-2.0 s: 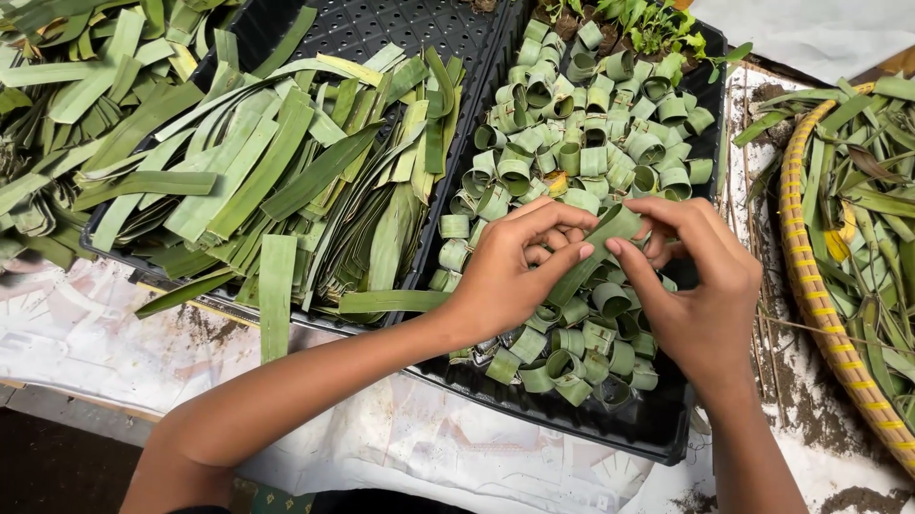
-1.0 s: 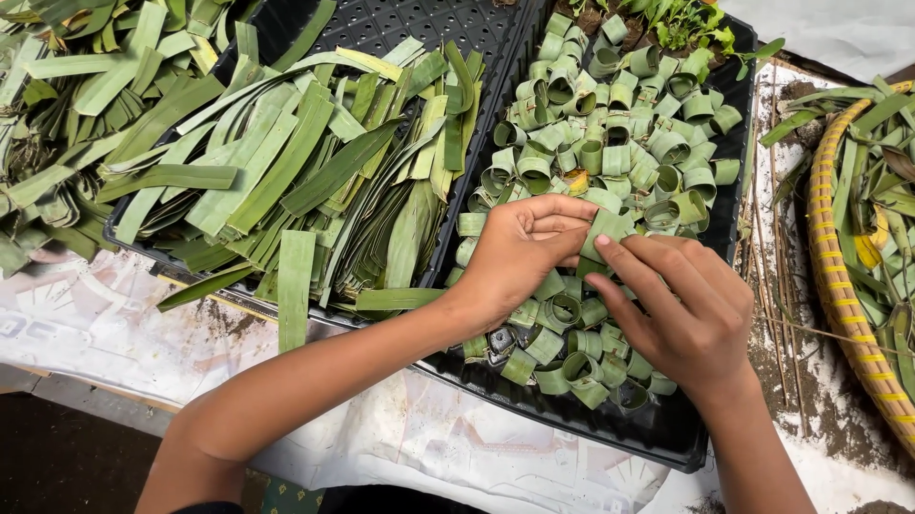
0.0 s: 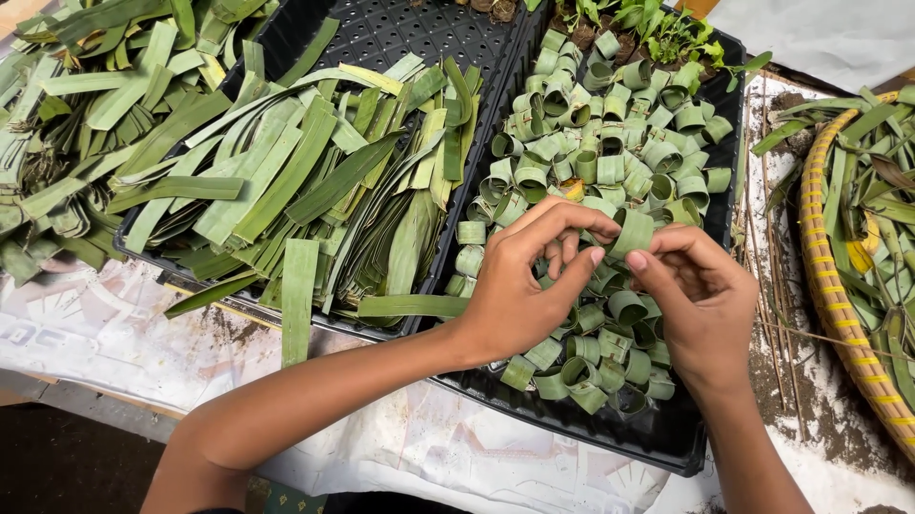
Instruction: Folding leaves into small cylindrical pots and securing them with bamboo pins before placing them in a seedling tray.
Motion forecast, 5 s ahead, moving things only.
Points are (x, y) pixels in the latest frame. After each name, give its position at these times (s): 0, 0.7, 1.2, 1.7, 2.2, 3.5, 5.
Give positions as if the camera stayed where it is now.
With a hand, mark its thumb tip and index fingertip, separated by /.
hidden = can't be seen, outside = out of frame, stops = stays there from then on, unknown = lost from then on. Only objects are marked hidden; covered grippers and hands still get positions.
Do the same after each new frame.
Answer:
green leaf strip: (632, 236) (626, 243) (619, 240) (603, 237) (599, 233) (607, 235) (616, 243)
thin bamboo stick: (826, 340) (826, 340) (826, 340) (776, 320) (783, 319) (733, 341) (761, 345)
left hand: (597, 250)/(615, 231) (612, 264)/(615, 250) (605, 253)/(607, 244) (595, 245)/(596, 241) (590, 243)/(592, 235) (595, 252)/(596, 239) (593, 251)/(602, 238)
right hand: (630, 257)/(637, 257) (627, 256)/(630, 264) (625, 258)/(623, 262) (650, 286)/(660, 278) (674, 269)/(679, 272) (630, 269)/(613, 272) (633, 273)/(632, 273)

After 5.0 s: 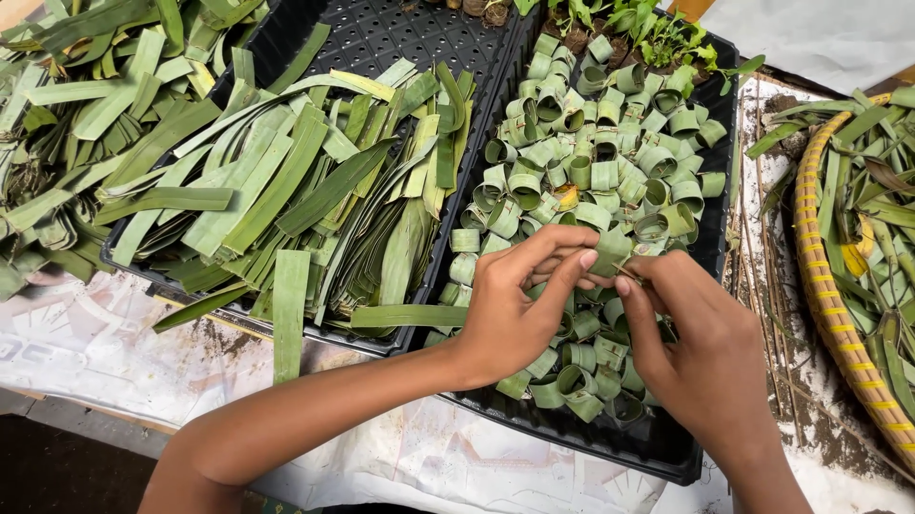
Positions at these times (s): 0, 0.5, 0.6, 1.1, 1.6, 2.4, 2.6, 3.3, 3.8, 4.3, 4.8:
green leaf strip: (610, 253) (608, 262) (607, 262) (607, 254) (608, 256) (615, 253) (613, 254) (617, 253) (621, 268) (643, 249) (645, 248)
thin bamboo stick: (758, 364) (755, 367) (755, 366) (753, 363) (758, 357) (765, 342) (765, 344) (765, 356) (773, 364) (781, 370) (778, 360)
left hand: (588, 261)/(596, 248) (600, 254)/(610, 265) (599, 254)/(611, 266) (595, 242)/(600, 251) (596, 247)/(604, 258) (601, 251)/(608, 252) (598, 249)/(603, 255) (609, 272)/(621, 265) (614, 289)/(604, 290) (635, 263)/(636, 264) (639, 262)/(637, 267)
right hand: (628, 283)/(627, 283) (632, 281)/(623, 290) (635, 281)/(626, 290) (634, 279)/(634, 270) (640, 274)/(633, 274) (634, 280)/(631, 274) (641, 275)/(634, 273) (632, 276)/(630, 278) (636, 286)/(631, 297) (659, 272)/(655, 282) (666, 277)/(653, 282)

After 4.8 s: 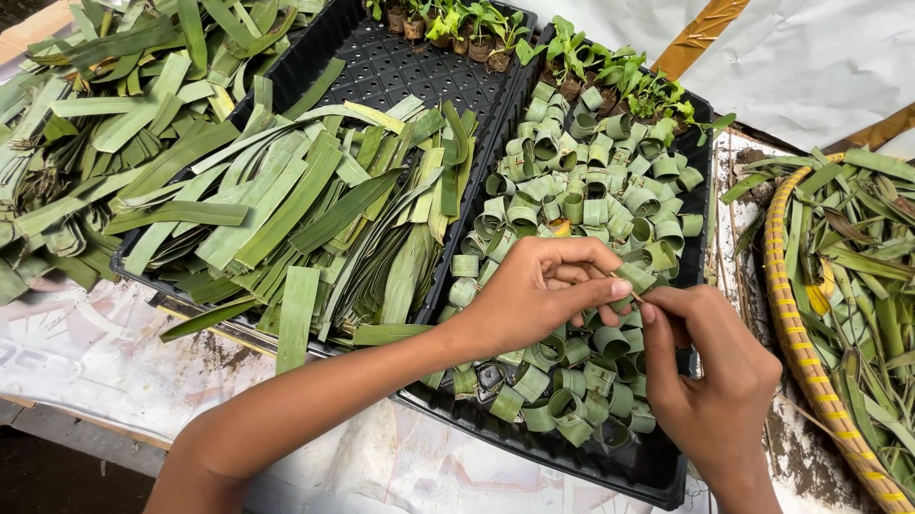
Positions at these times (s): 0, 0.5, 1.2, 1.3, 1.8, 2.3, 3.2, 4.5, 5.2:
green leaf strip: (635, 278) (613, 264) (623, 288) (614, 300) hidden hidden hidden hidden hidden
dark green leaf strip: (347, 210) (347, 210) (347, 210) (347, 210) (347, 210) (347, 210) (370, 252) (637, 333) (630, 295)
thin bamboo stick: (752, 380) (767, 333) (778, 348) (770, 336) (732, 275) hidden hidden hidden hidden
left hand: (630, 290)/(628, 296) (606, 282)/(604, 273) (582, 272)/(599, 246) (574, 259)/(587, 236) (466, 272)/(480, 270) (356, 302)/(343, 281) (358, 296)/(354, 285) (652, 342)/(648, 348) (626, 277)/(646, 285)
right hand: (654, 305)/(642, 310) (647, 289)/(646, 275) (646, 298)/(641, 307) (635, 308)/(634, 323) (521, 315)/(529, 322) (383, 289)/(394, 282) (383, 275)/(398, 289) (670, 353)/(665, 346) (652, 307)/(665, 290)

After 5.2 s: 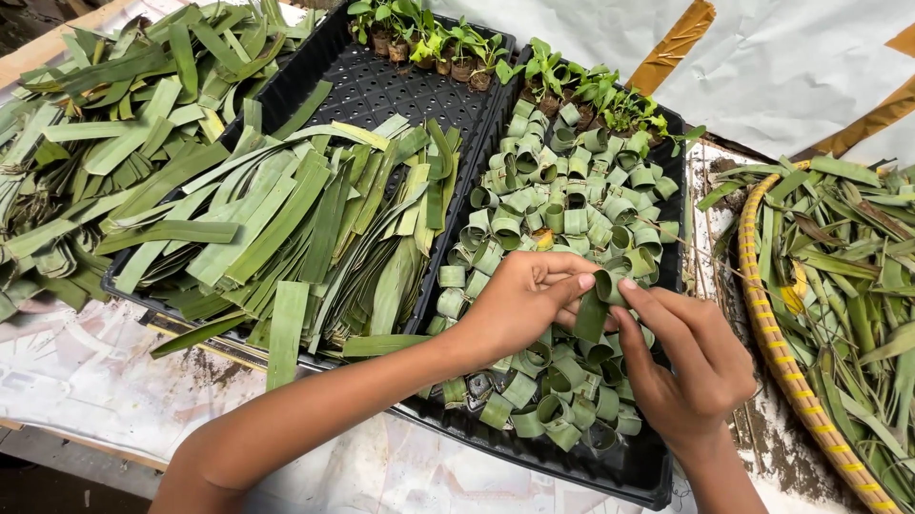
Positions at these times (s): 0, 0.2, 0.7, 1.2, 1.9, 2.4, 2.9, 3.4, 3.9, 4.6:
dark green leaf strip: (600, 296) (599, 285) (589, 278) (604, 282) (610, 280) (596, 286) (564, 251) (589, 253) (599, 270) (590, 277)
thin bamboo stick: hidden hidden hidden hidden hidden (805, 300) (767, 305) (730, 366) (727, 381) (686, 415)
left hand: (595, 278)/(615, 286) (589, 269)/(602, 270) (579, 269)/(597, 265) (593, 284)/(610, 282) (597, 291)/(602, 282) (588, 296)/(596, 297) (562, 254)/(572, 253) (582, 264)/(587, 261) (595, 280)/(593, 284) (584, 298)/(582, 289)
right hand: (618, 305)/(628, 288) (597, 299)/(602, 287) (589, 310)/(599, 298) (610, 304)/(617, 298) (609, 303)/(629, 289) (708, 252)/(735, 221) (679, 265)/(656, 258) (619, 321)/(607, 295) (626, 318)/(612, 299) (609, 326)/(599, 300)

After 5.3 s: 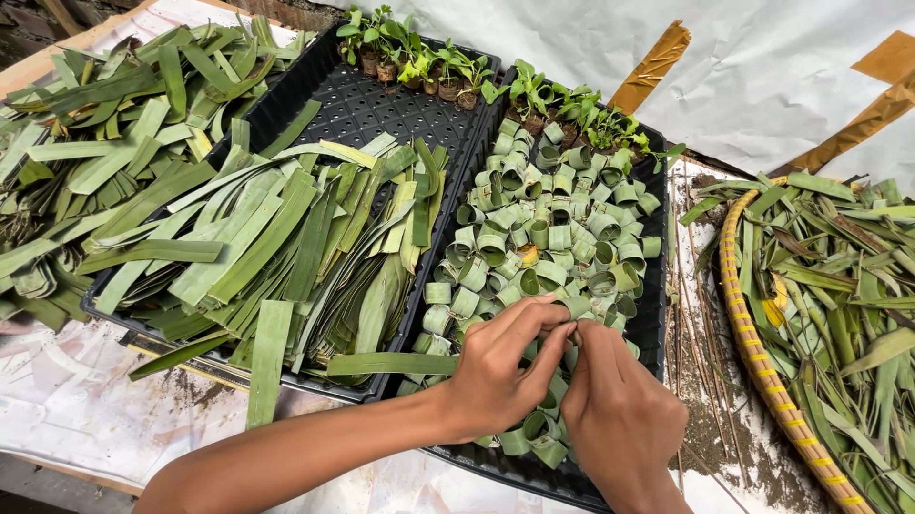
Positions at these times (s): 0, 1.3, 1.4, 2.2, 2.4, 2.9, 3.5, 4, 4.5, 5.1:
thin bamboo stick: (672, 435) hidden hidden hidden hidden hidden hidden (697, 387) (700, 383) (697, 398)
left hand: (564, 327)/(564, 321) (561, 321)/(564, 321) (561, 318)/(561, 322) (558, 327)/(567, 326) (556, 329)/(567, 329) (557, 319)/(563, 318) (561, 310)/(564, 302) (563, 298)/(564, 321) (563, 294)/(562, 316) (559, 289)/(564, 309)
right hand: (591, 336)/(576, 343) (587, 330)/(583, 324) (579, 331)/(584, 317) (585, 332)/(583, 331) (587, 328)/(578, 329) (573, 330)/(583, 325) (584, 324)/(580, 314) (588, 325)/(584, 323) (597, 332)/(595, 323) (588, 331)/(593, 321)

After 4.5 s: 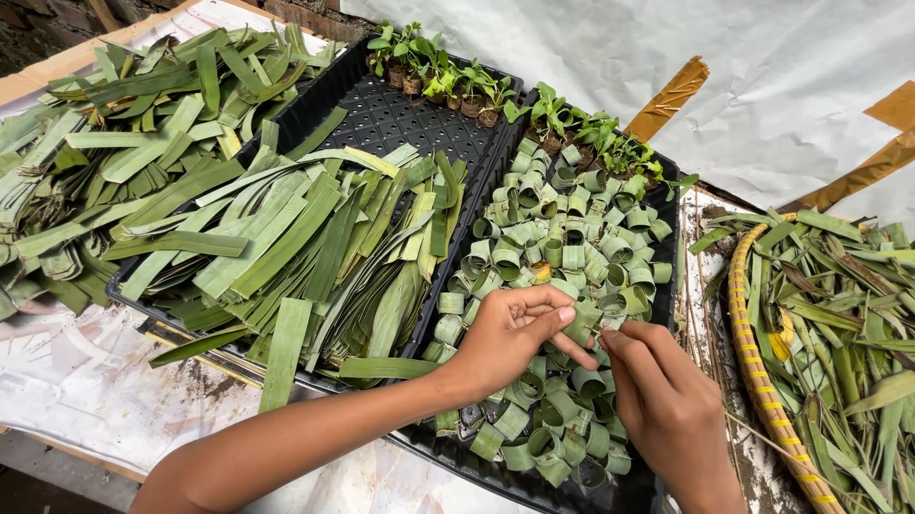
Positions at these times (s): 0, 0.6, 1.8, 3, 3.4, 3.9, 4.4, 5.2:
dark green leaf strip: (582, 323) (581, 320) (579, 323) (591, 320) (589, 328) (600, 341) (612, 342) (580, 329)
thin bamboo stick: (711, 407) (708, 422) (699, 427) (713, 419) (716, 417) (717, 433) (735, 427) (723, 432)
left hand: (579, 311)/(576, 332) (576, 305)/(579, 325) (575, 310)/(581, 331) (590, 336)/(587, 326) (588, 349)/(577, 345) (596, 357)/(584, 357) (607, 352)/(613, 354) (579, 340)/(579, 325)
right hand: (610, 350)/(608, 341) (601, 349)/(607, 339) (605, 345)/(595, 339) (600, 343)/(594, 336) (597, 350)/(590, 356) (609, 356)/(606, 365) (621, 365)/(615, 381) (601, 364)/(607, 366)

